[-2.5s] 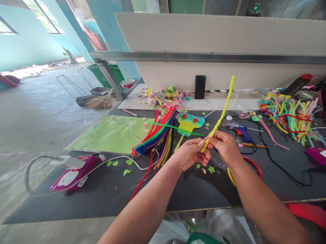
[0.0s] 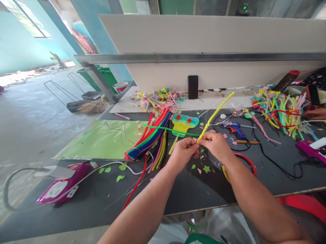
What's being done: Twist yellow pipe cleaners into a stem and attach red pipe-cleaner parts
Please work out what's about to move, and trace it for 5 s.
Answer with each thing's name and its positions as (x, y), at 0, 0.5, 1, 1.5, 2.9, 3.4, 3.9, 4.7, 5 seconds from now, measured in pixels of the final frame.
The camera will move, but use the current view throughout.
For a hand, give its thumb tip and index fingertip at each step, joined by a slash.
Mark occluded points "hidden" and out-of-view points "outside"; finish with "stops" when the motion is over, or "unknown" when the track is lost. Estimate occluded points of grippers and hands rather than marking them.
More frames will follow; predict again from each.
twisted yellow pipe-cleaner stem: (213, 116) (212, 119) (212, 119) (214, 120) (216, 111) (216, 111) (218, 116) (195, 114) (196, 116)
left hand: (201, 145)/(198, 149) (194, 144)/(194, 150) (193, 144)/(193, 150) (195, 146)/(196, 147) (199, 143)/(198, 145) (198, 142)/(196, 145) (199, 145)/(199, 147) (194, 138)/(197, 142) (195, 139)/(197, 144)
right hand: (198, 140)/(199, 145) (197, 139)/(198, 143) (199, 137)/(198, 143) (198, 139)/(202, 145) (200, 142)/(198, 140) (200, 140)/(200, 141) (200, 141)/(199, 140) (203, 135)/(199, 133) (202, 136)/(199, 135)

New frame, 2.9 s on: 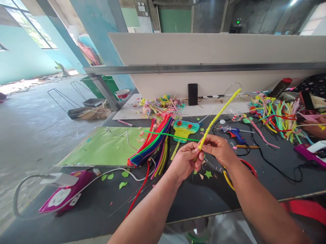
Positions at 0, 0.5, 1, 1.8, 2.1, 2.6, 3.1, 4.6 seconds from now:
twisted yellow pipe-cleaner stem: (216, 118) (216, 118) (218, 122) (196, 121) (197, 122) (203, 127) (203, 129) (195, 124)
right hand: (201, 147)/(200, 145) (201, 145)/(201, 146) (201, 146)/(200, 145) (204, 141)/(200, 138) (204, 141)/(200, 140) (200, 143)/(199, 145) stops

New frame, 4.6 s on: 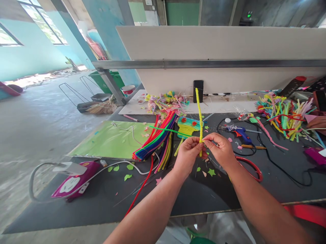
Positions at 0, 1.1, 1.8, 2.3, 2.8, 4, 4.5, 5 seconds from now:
twisted yellow pipe-cleaner stem: (201, 121) (211, 125) (214, 123) (192, 113) (191, 112) (193, 113) (189, 120) (181, 123)
left hand: (206, 143)/(203, 142) (206, 147)/(203, 149) (207, 145)/(206, 149) (197, 139)/(197, 140) (199, 142)/(200, 145) (200, 146)/(196, 146) (199, 144)/(201, 143) (194, 138)/(193, 139)
right hand: (206, 140)/(204, 142) (206, 146)/(207, 144) (206, 145)/(207, 143) (194, 150)/(199, 145) (198, 150)/(199, 153) (200, 152)/(200, 156) (204, 150)/(201, 154) (198, 146)/(196, 145)

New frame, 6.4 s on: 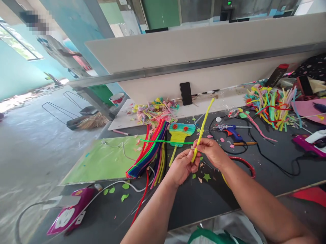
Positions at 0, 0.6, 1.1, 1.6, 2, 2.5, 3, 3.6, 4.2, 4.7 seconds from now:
twisted yellow pipe-cleaner stem: (202, 131) (198, 131) (195, 131) (196, 133) (196, 134) (196, 133) (197, 131) (199, 134) (199, 135) (199, 139)
left hand: (193, 151)/(199, 155) (200, 158)/(200, 165) (200, 156)/(197, 164) (200, 155)/(198, 155) (197, 153)/(196, 158) (196, 153)/(196, 160) (196, 153)/(197, 157) (200, 156)/(200, 157) (201, 155)/(200, 161) (204, 158)/(202, 164)

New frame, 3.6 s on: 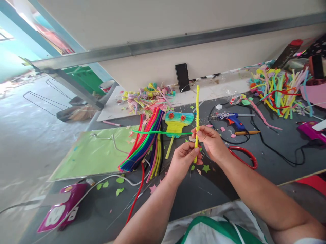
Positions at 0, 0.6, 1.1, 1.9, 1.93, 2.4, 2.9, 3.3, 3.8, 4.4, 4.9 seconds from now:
twisted yellow pipe-cleaner stem: (198, 124) (199, 125) (198, 130) (193, 139) (193, 139) (194, 136) (194, 137) (183, 140) (184, 141) stops
left hand: (199, 148)/(199, 150) (200, 148)/(199, 154) (204, 151)/(202, 157) (172, 138)/(176, 140) (173, 138)/(176, 141) (182, 143)/(182, 142) (190, 145)/(191, 133) (182, 143)/(186, 138) (186, 144)/(189, 145) (186, 144)/(188, 147) (188, 145)/(189, 149)
right hand: (198, 133)/(194, 132) (197, 134)/(194, 135) (197, 134)/(194, 138) (192, 142)/(191, 149) (192, 143)/(191, 149) (191, 143)/(192, 147) (197, 136)/(190, 138) (193, 143)/(187, 140) (205, 132)/(203, 135) (205, 131)/(204, 138) (212, 128)/(208, 132)

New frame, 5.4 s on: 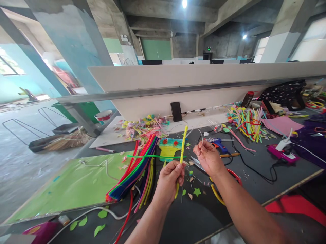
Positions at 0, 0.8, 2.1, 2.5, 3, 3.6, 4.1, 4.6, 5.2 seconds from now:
twisted yellow pipe-cleaner stem: (181, 161) (181, 163) (183, 167) (184, 171) (186, 167) (186, 166) (187, 166) (187, 165) (191, 168)
left hand: (182, 164)/(183, 168) (181, 167)/(180, 172) (180, 171)/(179, 177) (181, 175)/(179, 180) (184, 173)/(184, 178) (184, 171)/(184, 176) (184, 171)/(184, 177) (186, 169)/(187, 175) (189, 173)/(189, 179)
right hand: (202, 147)/(202, 147) (209, 143)/(206, 145) (207, 142)/(204, 147) (204, 145)/(205, 151) (201, 150)/(197, 149) (200, 148)/(200, 146) (204, 144)/(202, 146) (206, 141)/(205, 132) (208, 141)/(206, 137)

